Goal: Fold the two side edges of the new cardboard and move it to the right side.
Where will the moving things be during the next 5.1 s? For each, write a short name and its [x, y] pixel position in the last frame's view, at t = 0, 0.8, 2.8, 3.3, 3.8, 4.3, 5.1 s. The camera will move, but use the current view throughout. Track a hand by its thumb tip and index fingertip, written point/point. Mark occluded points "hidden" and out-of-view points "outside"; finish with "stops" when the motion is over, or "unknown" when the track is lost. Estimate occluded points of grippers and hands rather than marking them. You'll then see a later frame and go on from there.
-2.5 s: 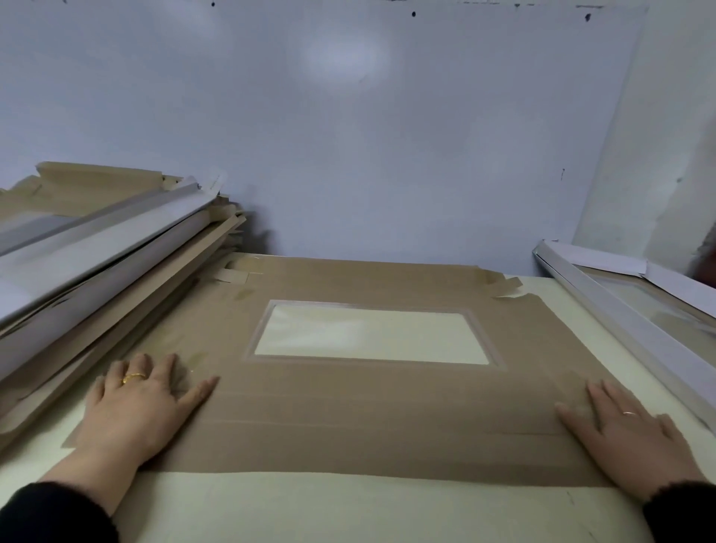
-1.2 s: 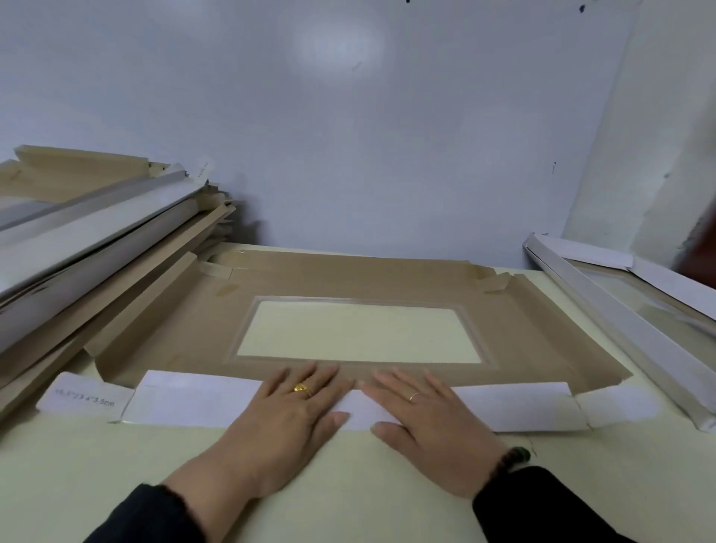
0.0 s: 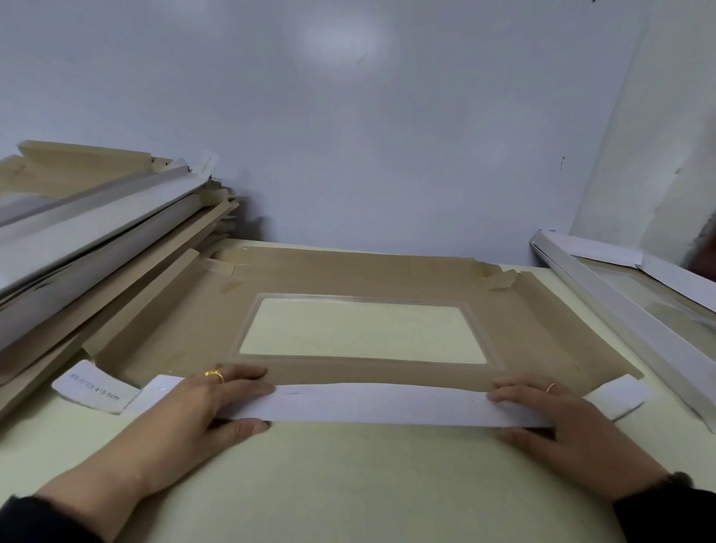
brown and white cardboard box lid with window: [361, 331] [362, 338] [356, 341] [385, 350] [372, 337] [358, 323] [365, 327]
left hand: [269, 421]/[285, 375] [187, 366]/[139, 392] [301, 447]/[315, 433] [259, 373]/[302, 344] unknown
right hand: [495, 433]/[484, 402] [553, 378]/[595, 412] [468, 382]/[459, 390] unknown

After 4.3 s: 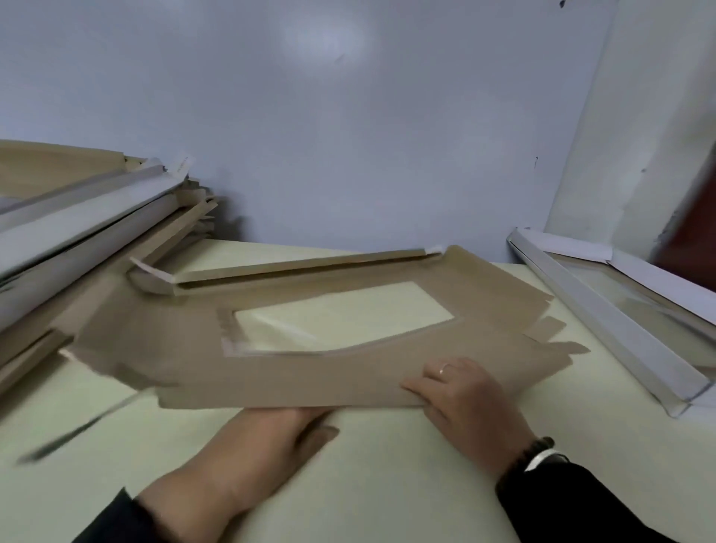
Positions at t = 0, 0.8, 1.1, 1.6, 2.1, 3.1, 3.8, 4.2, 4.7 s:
brown and white cardboard box lid with window: [336, 321] [343, 325] [333, 326] [341, 328] [342, 331] [343, 331] [351, 341] stops
left hand: [344, 417]/[358, 384] [305, 449]/[325, 433] [215, 460]/[267, 372] [164, 392]/[172, 398] [178, 401]/[224, 367] [178, 432]/[193, 385] [183, 376]/[152, 382] [297, 397]/[299, 349] [233, 376]/[214, 343]
right hand: [430, 400]/[419, 395] [389, 443]/[372, 429] [437, 430]/[414, 374] [532, 399]/[547, 424] [496, 393]/[453, 374] [521, 415]/[502, 384] [523, 382]/[530, 371] [439, 381]/[426, 342] [473, 383]/[459, 350]

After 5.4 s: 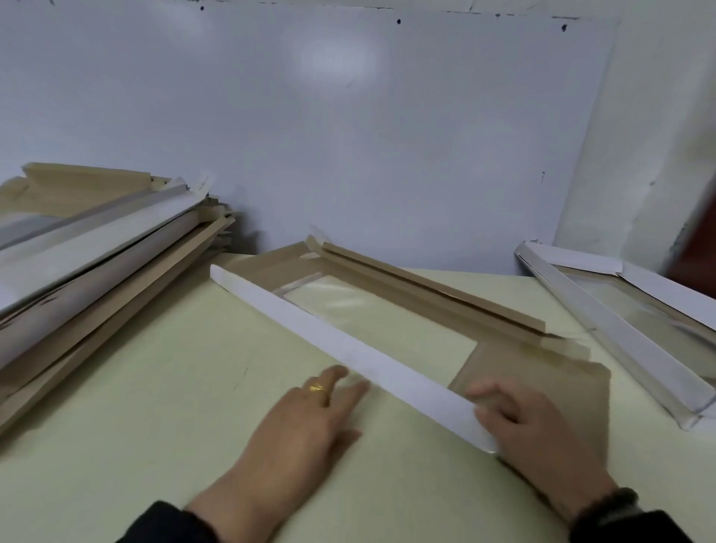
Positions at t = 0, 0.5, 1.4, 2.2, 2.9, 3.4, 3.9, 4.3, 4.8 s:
brown and white cardboard box lid with window: [386, 336] [356, 332] [344, 330] [344, 326] [345, 324] stops
left hand: [348, 466]/[358, 405] [293, 379]/[332, 352] [297, 455]/[306, 466] [289, 443]/[335, 421] [316, 409]/[316, 416] [359, 418]/[346, 360] [356, 398]/[355, 366] [358, 424]/[358, 384] [216, 318]/[231, 326]
right hand: [476, 412]/[467, 405] [411, 532]/[383, 439] [406, 542]/[396, 491] [423, 432]/[411, 440] [387, 409]/[391, 420] [357, 407]/[348, 368] [385, 388]/[392, 367] [363, 419]/[403, 415] [370, 443]/[393, 423]

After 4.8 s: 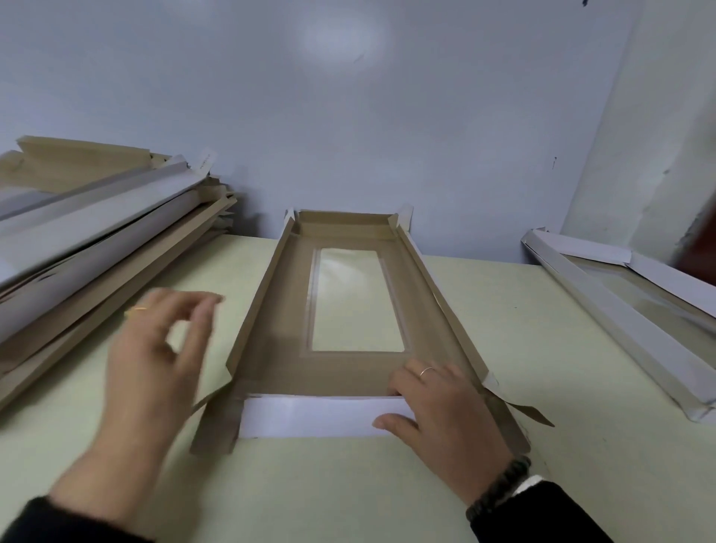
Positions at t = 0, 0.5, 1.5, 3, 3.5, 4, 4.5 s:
left hand: [219, 297]/[234, 305] [228, 407]/[246, 390] [241, 371]/[273, 351] [252, 430]/[277, 383] [266, 363]/[235, 386] [261, 370]/[289, 364] [353, 427]/[340, 438]
right hand: [374, 427]/[398, 408] [374, 493]/[387, 470] [496, 418]/[471, 408] [464, 418]/[452, 408] [455, 386]/[477, 357] [437, 407]/[446, 402] [393, 404]/[421, 424]

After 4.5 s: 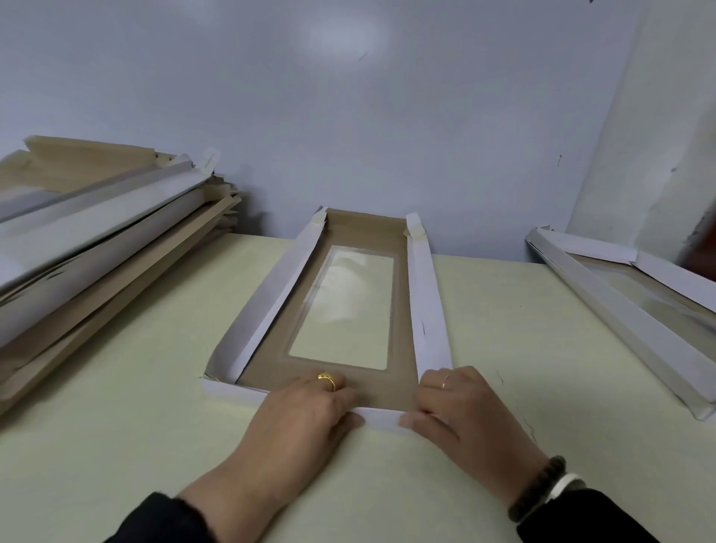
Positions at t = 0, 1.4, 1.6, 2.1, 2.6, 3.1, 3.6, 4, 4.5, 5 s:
brown and white cardboard box lid with window: [349, 309] [363, 303] [364, 303] [363, 303] [362, 304] [370, 309] [386, 320] [381, 319] [370, 315] [366, 311]
left hand: [358, 425]/[345, 435] [313, 394]/[294, 390] [313, 378]/[278, 394] [308, 401]/[260, 398] [302, 394]/[273, 398] [272, 372]/[301, 369] [309, 397]/[347, 393] [196, 366]/[217, 357] [340, 386]/[364, 378] [275, 348]/[301, 346]
right hand: [398, 403]/[426, 423] [453, 377]/[467, 395] [455, 368]/[467, 391] [449, 380]/[471, 401] [439, 383]/[465, 403] [444, 405]/[421, 406] [415, 380]/[408, 380] [516, 370]/[541, 386] [358, 453]/[364, 385] [480, 444]/[453, 441]

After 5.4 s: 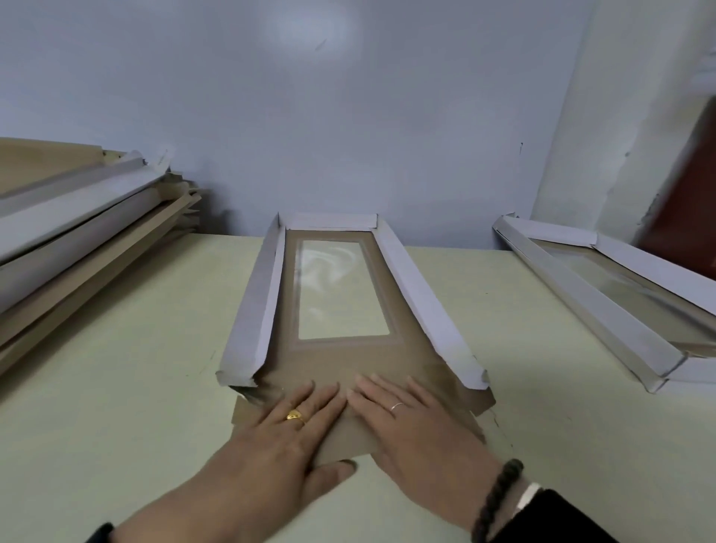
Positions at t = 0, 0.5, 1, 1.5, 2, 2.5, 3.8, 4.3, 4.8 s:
left hand: [366, 480]/[341, 360] [285, 414]/[316, 382] [356, 426]/[360, 387] [328, 403]/[317, 351] [290, 359]/[281, 380] [324, 364]/[312, 316] [312, 388]/[318, 345] [252, 316]/[263, 311] [158, 398]/[214, 389]
right hand: [374, 436]/[349, 400] [413, 402]/[408, 409] [402, 376]/[402, 362] [377, 403]/[377, 355] [404, 361]/[417, 385] [374, 360]/[360, 324] [358, 401]/[376, 359] [379, 416]/[395, 402] [354, 478]/[376, 428]

